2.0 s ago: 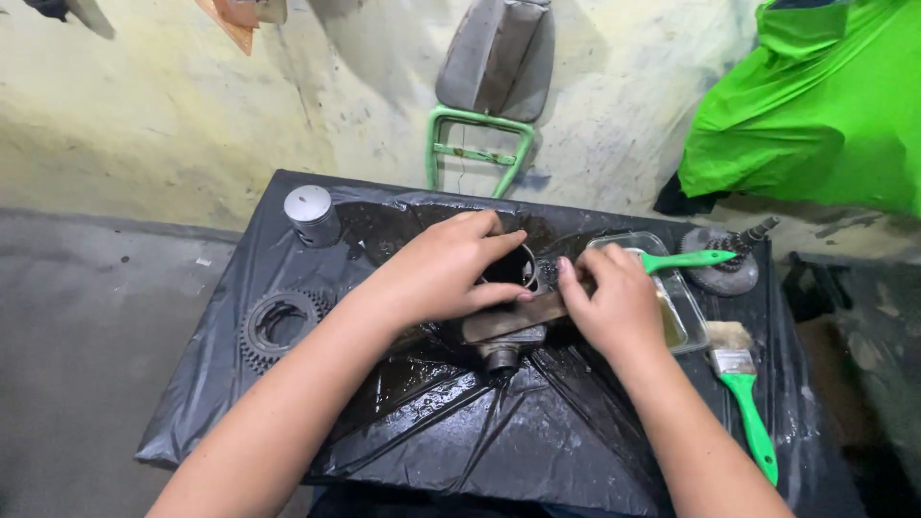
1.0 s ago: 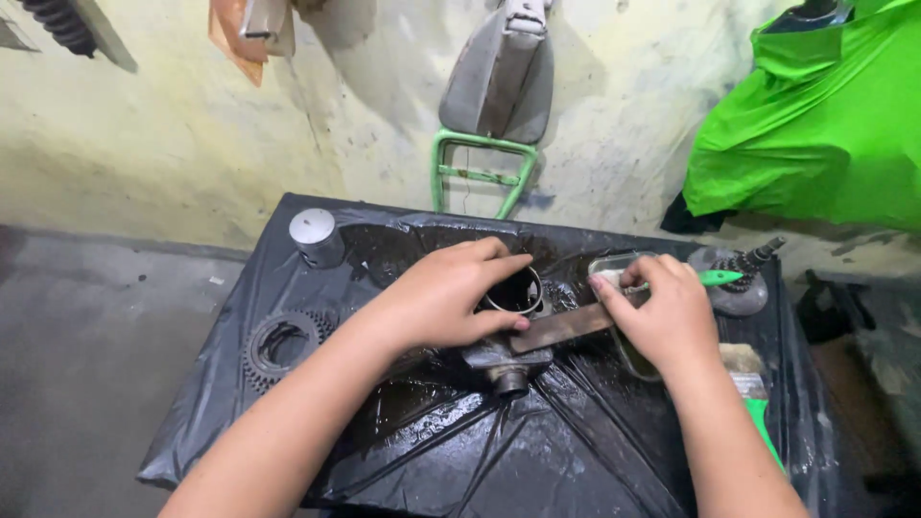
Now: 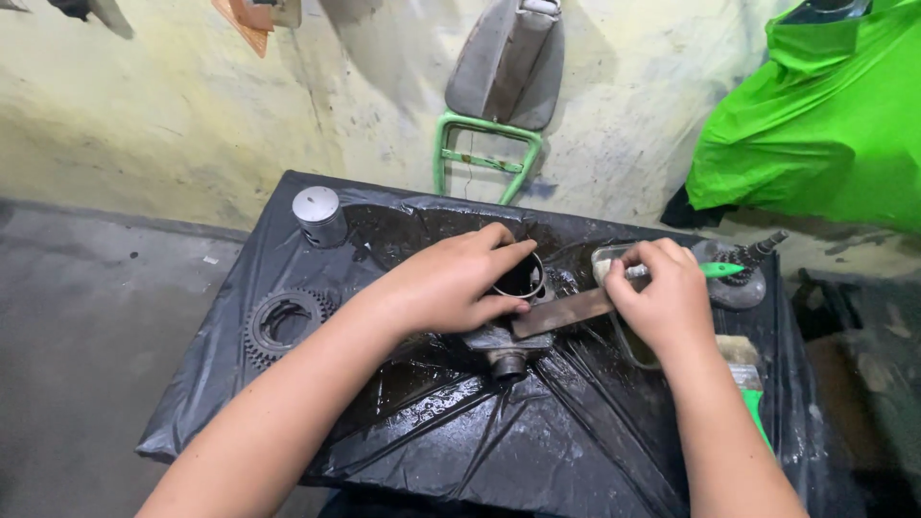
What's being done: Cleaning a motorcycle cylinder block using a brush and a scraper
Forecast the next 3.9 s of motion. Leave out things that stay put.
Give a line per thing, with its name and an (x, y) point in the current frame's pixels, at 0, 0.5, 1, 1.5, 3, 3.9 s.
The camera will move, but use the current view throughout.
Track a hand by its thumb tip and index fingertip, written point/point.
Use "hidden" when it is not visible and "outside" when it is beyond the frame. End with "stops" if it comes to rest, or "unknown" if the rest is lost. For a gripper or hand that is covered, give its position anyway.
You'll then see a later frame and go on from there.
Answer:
flat rusty metal scraper: (576, 308) (565, 318) (578, 307) (560, 320) (628, 286) (537, 329)
left hand: (524, 309)/(530, 244) (533, 308)/(539, 242) (532, 312)/(530, 247) (511, 306)/(521, 270) (551, 339)/(534, 341) (470, 249)/(469, 245)
right hand: (614, 265)/(624, 266) (602, 268)/(610, 268) (612, 260)/(623, 260) (599, 267)/(615, 284) (683, 244)/(688, 276) (576, 274)/(595, 294)

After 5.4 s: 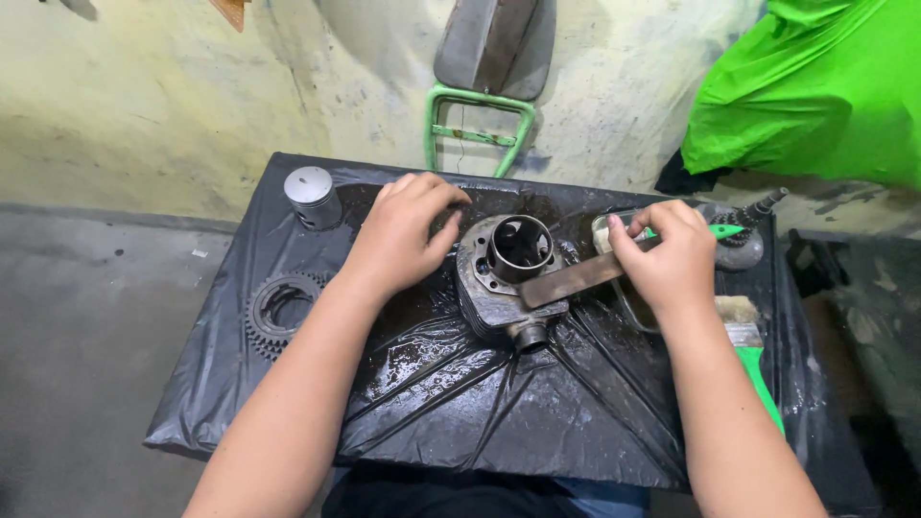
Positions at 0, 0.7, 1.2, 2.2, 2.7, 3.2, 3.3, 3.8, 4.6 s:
flat rusty metal scraper: (583, 275) (569, 282) (595, 274) (564, 300) (541, 310) (541, 309) (540, 312) (533, 313) (552, 306)
right hand: (614, 221)/(636, 238) (604, 226)/(625, 241) (624, 222)/(643, 235) (601, 233)/(624, 252) (574, 241)/(597, 259) (578, 243)/(604, 262) (576, 243)/(602, 262) (569, 247)/(595, 261) (586, 239)/(606, 246)

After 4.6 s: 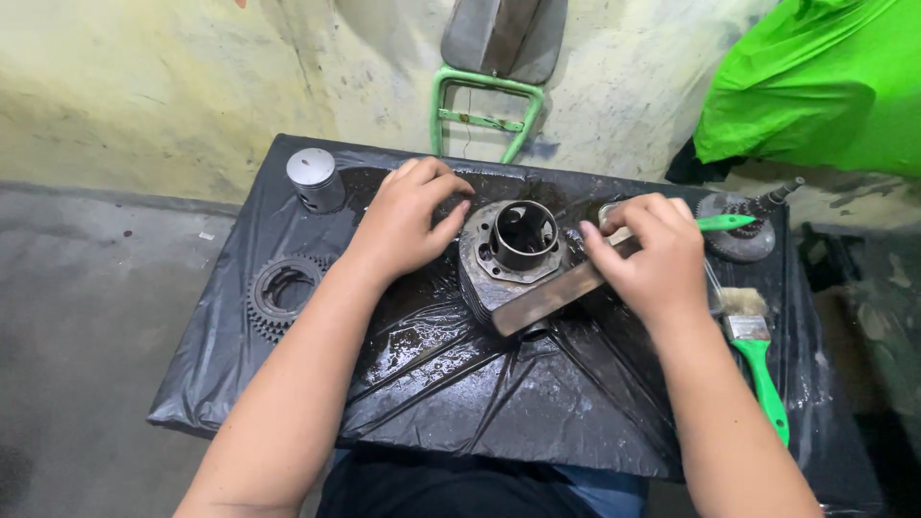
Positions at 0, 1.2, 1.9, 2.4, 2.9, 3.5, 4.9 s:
flat rusty metal scraper: (554, 294) (550, 297) (569, 286) (529, 312) (519, 308) (521, 309) (539, 282)
right hand: (590, 226)/(611, 234) (592, 227)/(613, 245) (615, 220)/(634, 235) (573, 239)/(591, 253) (566, 243)/(583, 257) (565, 243)/(585, 258) (589, 264)/(606, 255)

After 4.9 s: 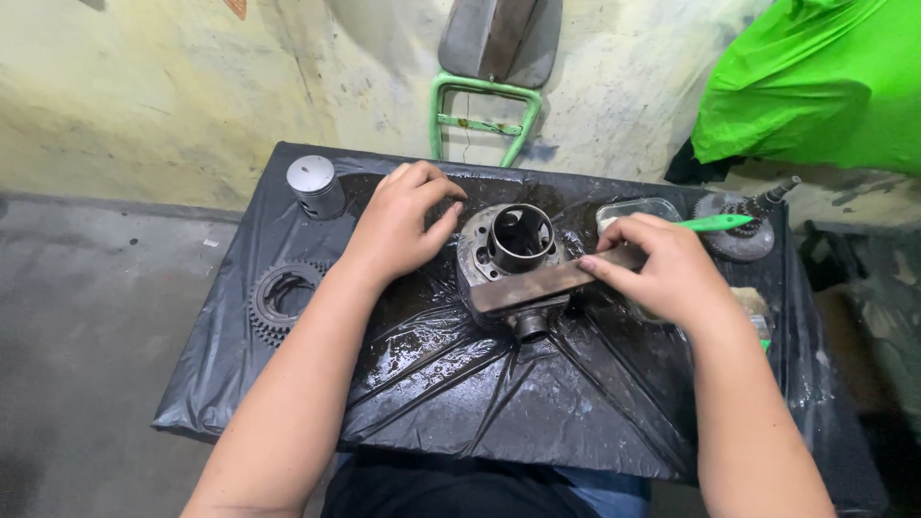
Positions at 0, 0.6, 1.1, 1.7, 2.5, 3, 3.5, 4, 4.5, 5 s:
flat rusty metal scraper: (538, 283) (549, 278) (524, 286) (535, 281) (557, 278) (562, 275) (555, 278) (520, 286) (506, 294) (501, 295)
left hand: (459, 209)/(462, 198) (458, 208)/(461, 197) (457, 208)/(462, 198) (459, 208)/(462, 198) (464, 207)/(467, 199) (461, 207)/(468, 196) (461, 209)/(466, 199) (462, 209)/(467, 199) (465, 211)/(468, 202) (454, 204)/(479, 190)
right hand: (588, 265)/(605, 256) (596, 256)/(616, 239) (573, 270)/(602, 257) (585, 262)/(616, 253) (614, 259)/(641, 257) (616, 259)/(642, 253) (608, 256)/(632, 251) (573, 262)/(603, 259) (556, 274)/(591, 271) (560, 268)/(582, 272)

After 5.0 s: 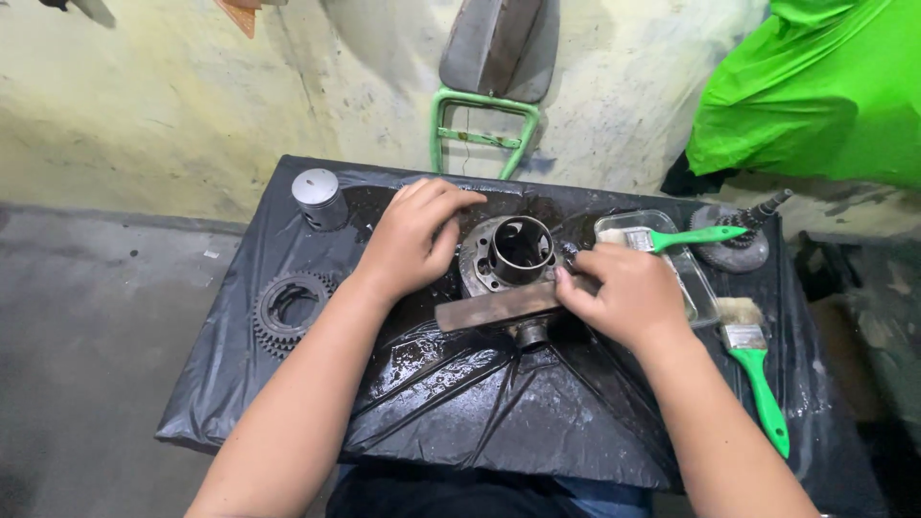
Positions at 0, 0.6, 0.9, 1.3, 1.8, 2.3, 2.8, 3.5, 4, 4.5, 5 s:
flat rusty metal scraper: (502, 305) (495, 304) (570, 286) (520, 296) (519, 303) (538, 292) (553, 283) (521, 302) (541, 293) (562, 285) (580, 274)
left hand: (457, 216)/(481, 202) (467, 220)/(483, 212) (464, 220)/(481, 211) (463, 221)/(479, 212) (462, 218)/(476, 211) (465, 220)/(479, 213) (467, 220)/(481, 213) (468, 221)/(480, 214) (480, 231)/(487, 216) (497, 253)/(496, 208) (509, 267)/(504, 234)
right hand: (561, 279)/(582, 282) (554, 277)/(574, 280) (623, 261)/(647, 264) (573, 271)/(595, 272) (570, 271)/(595, 270) (583, 253)/(596, 251) (590, 242)/(598, 240) (564, 250)/(569, 252) (584, 237)/(586, 247) (604, 236)/(607, 244) (621, 230)/(627, 238)

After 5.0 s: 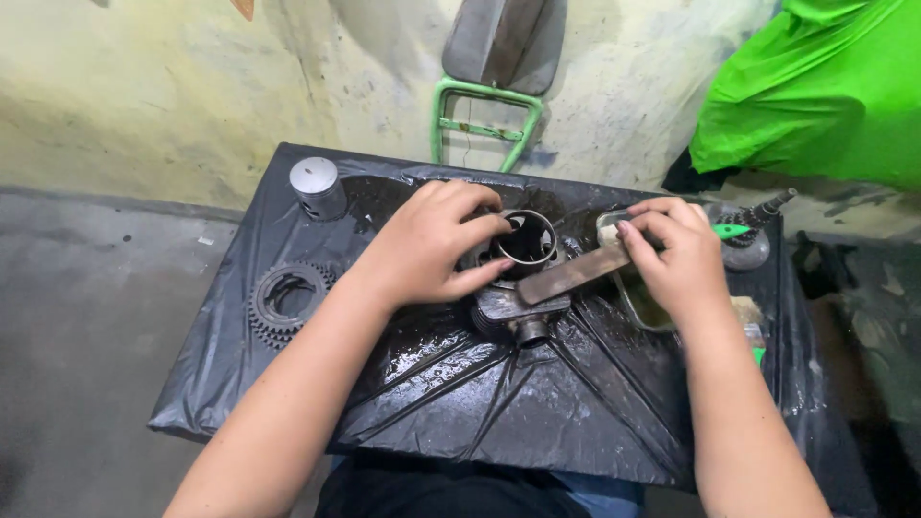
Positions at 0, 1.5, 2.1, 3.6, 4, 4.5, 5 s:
flat rusty metal scraper: (580, 270) (580, 268) (584, 267) (585, 266) (576, 273) (527, 305) (522, 308)
left hand: (510, 262)/(506, 228) (509, 267)/(504, 242) (515, 270)/(526, 199) (539, 281)/(498, 221) (500, 278)/(511, 211) (504, 284)/(510, 213) (521, 293)/(517, 220)
right hand: (623, 226)/(628, 235) (627, 227)/(634, 236) (630, 226)/(634, 234) (626, 224)/(635, 228) (623, 226)/(631, 233) (573, 245)/(580, 251) (566, 248)/(572, 253)

